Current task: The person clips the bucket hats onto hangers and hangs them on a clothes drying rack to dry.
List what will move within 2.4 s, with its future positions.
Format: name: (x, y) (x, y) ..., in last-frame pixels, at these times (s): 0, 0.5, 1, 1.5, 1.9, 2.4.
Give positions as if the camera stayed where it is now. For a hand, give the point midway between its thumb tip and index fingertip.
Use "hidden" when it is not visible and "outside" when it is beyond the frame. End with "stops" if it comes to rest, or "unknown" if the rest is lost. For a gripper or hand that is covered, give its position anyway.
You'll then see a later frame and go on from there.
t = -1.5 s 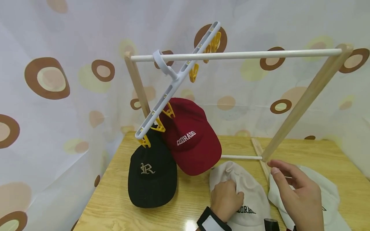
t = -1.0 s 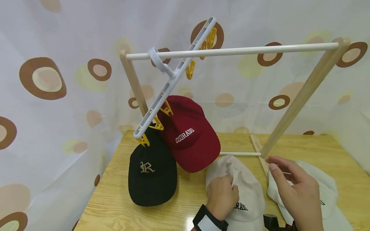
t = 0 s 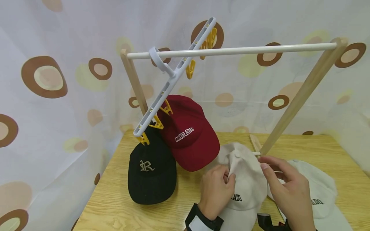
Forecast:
cream Colorado baseball cap: (241, 183) (241, 184) (239, 186) (240, 189) stops
right hand: (262, 158) (261, 159) (248, 144) (225, 118) (215, 99) (202, 84)

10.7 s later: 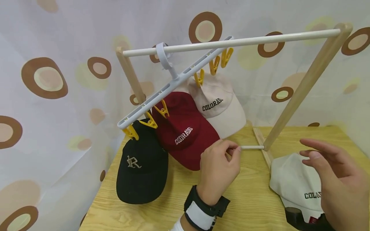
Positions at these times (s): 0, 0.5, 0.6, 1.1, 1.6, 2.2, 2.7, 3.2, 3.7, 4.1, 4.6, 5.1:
pale gray-green Colorado baseball cap: (302, 189) (302, 189) (302, 189) (302, 189) (317, 185) (313, 186) (308, 188) (307, 188) (307, 192) (293, 187) (274, 177) (245, 171)
left hand: (241, 148) (259, 165) (266, 170) (290, 181) (302, 189) (308, 194) (302, 198) (296, 200) (281, 197) (268, 189) (254, 180) (239, 177)
right hand: (308, 147) (351, 150) (356, 152) (367, 155) outside outside outside outside outside (356, 158) (332, 153) (306, 150)

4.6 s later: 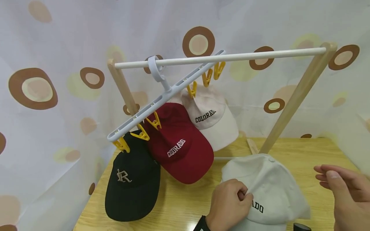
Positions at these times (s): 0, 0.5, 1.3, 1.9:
pale gray-green Colorado baseball cap: (265, 194) (246, 190) (237, 189) (236, 189)
left hand: (248, 193) (232, 190) (225, 187) (224, 187)
right hand: (324, 165) (299, 162) (252, 111) (230, 83)

